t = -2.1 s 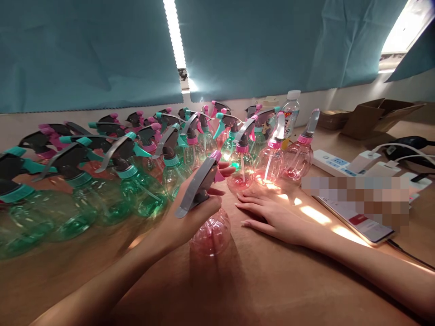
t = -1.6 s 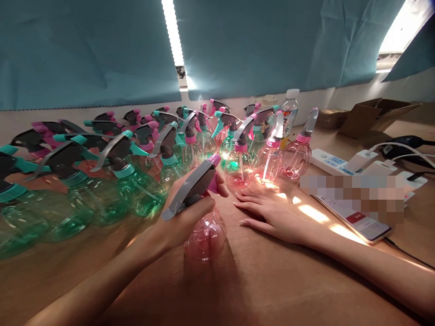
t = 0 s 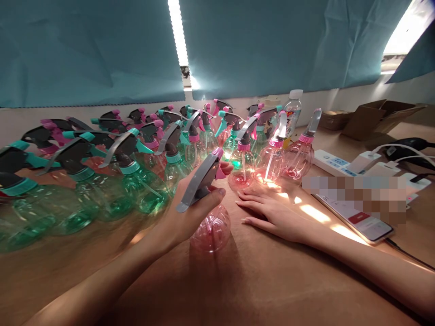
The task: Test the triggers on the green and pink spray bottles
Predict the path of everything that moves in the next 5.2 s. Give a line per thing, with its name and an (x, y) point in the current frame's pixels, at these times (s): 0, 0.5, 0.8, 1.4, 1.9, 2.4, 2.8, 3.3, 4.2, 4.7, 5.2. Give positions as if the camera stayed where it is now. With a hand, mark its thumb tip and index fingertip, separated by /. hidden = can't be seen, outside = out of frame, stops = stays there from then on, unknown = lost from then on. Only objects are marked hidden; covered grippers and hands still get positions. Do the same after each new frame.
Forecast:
pale pink spray bottle with grey head: (209, 214) (208, 214) (207, 218) (210, 217) (210, 219) (206, 218) (212, 181) (212, 168) (209, 159) stops
deep pink spray bottle with grey head: (243, 159) (243, 159) (243, 159) (243, 159) (243, 159) (243, 159) (243, 159) (243, 159) (243, 159) (243, 157) (251, 190)
left hand: (223, 188)/(228, 166) (222, 190)/(230, 173) (218, 197)/(227, 189) (221, 193)/(230, 183) (226, 190)/(227, 186) (229, 207)/(222, 184) (190, 259)/(196, 226) (206, 250)/(212, 229) (222, 230)/(230, 222) (240, 217)/(249, 214) (258, 191)/(240, 162)
right hand: (246, 223)/(235, 204) (245, 222)/(235, 204) (245, 223)/(235, 204) (245, 222)/(236, 204) (240, 242)/(230, 205) (202, 241)/(209, 209) (207, 198)/(217, 180) (210, 178)/(218, 164) (256, 159)/(261, 150) (233, 157)/(249, 157) (238, 197)/(253, 187)

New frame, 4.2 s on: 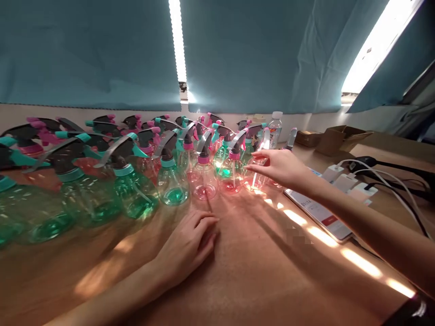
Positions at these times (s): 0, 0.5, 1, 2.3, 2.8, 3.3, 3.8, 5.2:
deep pink spray bottle with grey head: (233, 167) (235, 165) (242, 193) (188, 229) (189, 227) (193, 224) stops
left hand: (213, 235)/(221, 227) (230, 222)/(239, 218) (247, 194)/(232, 169) (209, 207)/(221, 183) (202, 210)/(210, 203) (211, 205)/(218, 177) (209, 211)/(219, 173) (209, 209)/(220, 182)
right hand: (245, 168)/(249, 160) (225, 165)/(239, 166) (230, 200)/(242, 192) (227, 242)/(220, 210) stops

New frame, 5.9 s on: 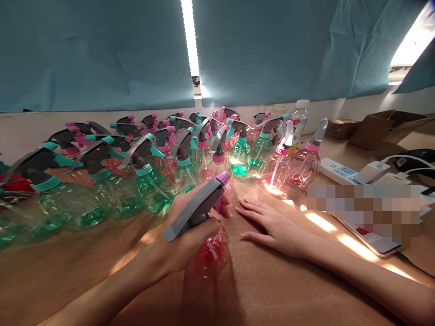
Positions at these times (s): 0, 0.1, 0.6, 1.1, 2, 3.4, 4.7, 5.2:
deep pink spray bottle with grey head: (206, 238) (207, 234) (209, 229) (209, 229) (208, 229) (217, 231) stops
left hand: (217, 220)/(224, 210) (219, 216)/(228, 199) (227, 209)/(232, 178) (226, 210)/(234, 178) (226, 209)/(234, 177) (229, 212)/(241, 195) (235, 213)/(249, 175) (237, 224)/(250, 177)

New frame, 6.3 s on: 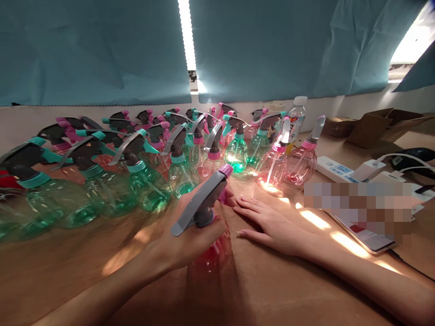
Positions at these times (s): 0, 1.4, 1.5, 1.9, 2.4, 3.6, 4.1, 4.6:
deep pink spray bottle with grey head: (207, 233) (210, 233) (210, 233) (209, 233) (209, 239) (262, 195) (250, 167) (245, 164)
left hand: (223, 217)/(229, 205) (225, 217)/(239, 178) (225, 219)/(239, 179) (223, 217)/(234, 202) (225, 219)/(230, 207) (249, 202)/(238, 176) (230, 214)/(234, 207) (228, 215)/(235, 209)

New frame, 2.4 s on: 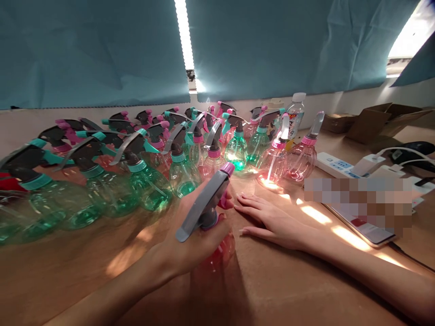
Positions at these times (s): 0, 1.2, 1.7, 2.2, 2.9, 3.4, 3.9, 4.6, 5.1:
deep pink spray bottle with grey head: (211, 235) (262, 191) (250, 164) (245, 161) stops
pale pink spray bottle with grey head: (276, 156) (276, 156) (276, 156) (276, 156) (276, 156) (278, 155) (312, 177) (231, 227) (203, 228)
left hand: (227, 215)/(231, 203) (250, 199)/(239, 173) (231, 211)/(236, 204) (230, 212)/(236, 206) (251, 207)/(258, 201) (280, 189)/(279, 184) (298, 180)/(282, 165) (250, 197)/(251, 174) (216, 203)/(225, 192)
right hand: (243, 235)/(232, 209) (260, 211)/(259, 179) (246, 177)/(255, 163) (242, 172)/(253, 162) (285, 153)/(291, 143) (271, 150)/(276, 148) (293, 177)/(302, 176) (220, 259)/(227, 203) (244, 242)/(235, 210)

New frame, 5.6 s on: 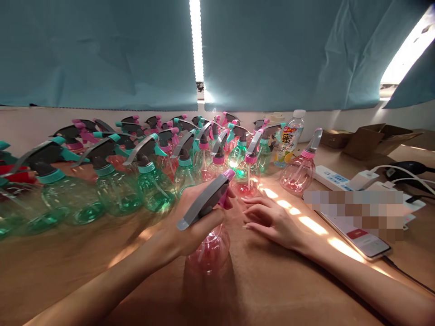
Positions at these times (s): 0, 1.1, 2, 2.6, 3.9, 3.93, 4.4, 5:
pale pink spray bottle with grey head: (207, 231) (214, 224) (214, 228) (214, 225) stops
left hand: (220, 211)/(233, 205) (225, 210)/(236, 183) (224, 211)/(234, 204) (226, 209)/(234, 200) (228, 213)/(238, 181) (227, 213)/(238, 181) (229, 211)/(239, 182) (228, 210)/(242, 189)
right hand: (247, 227)/(246, 218) (244, 236)/(237, 214) stops

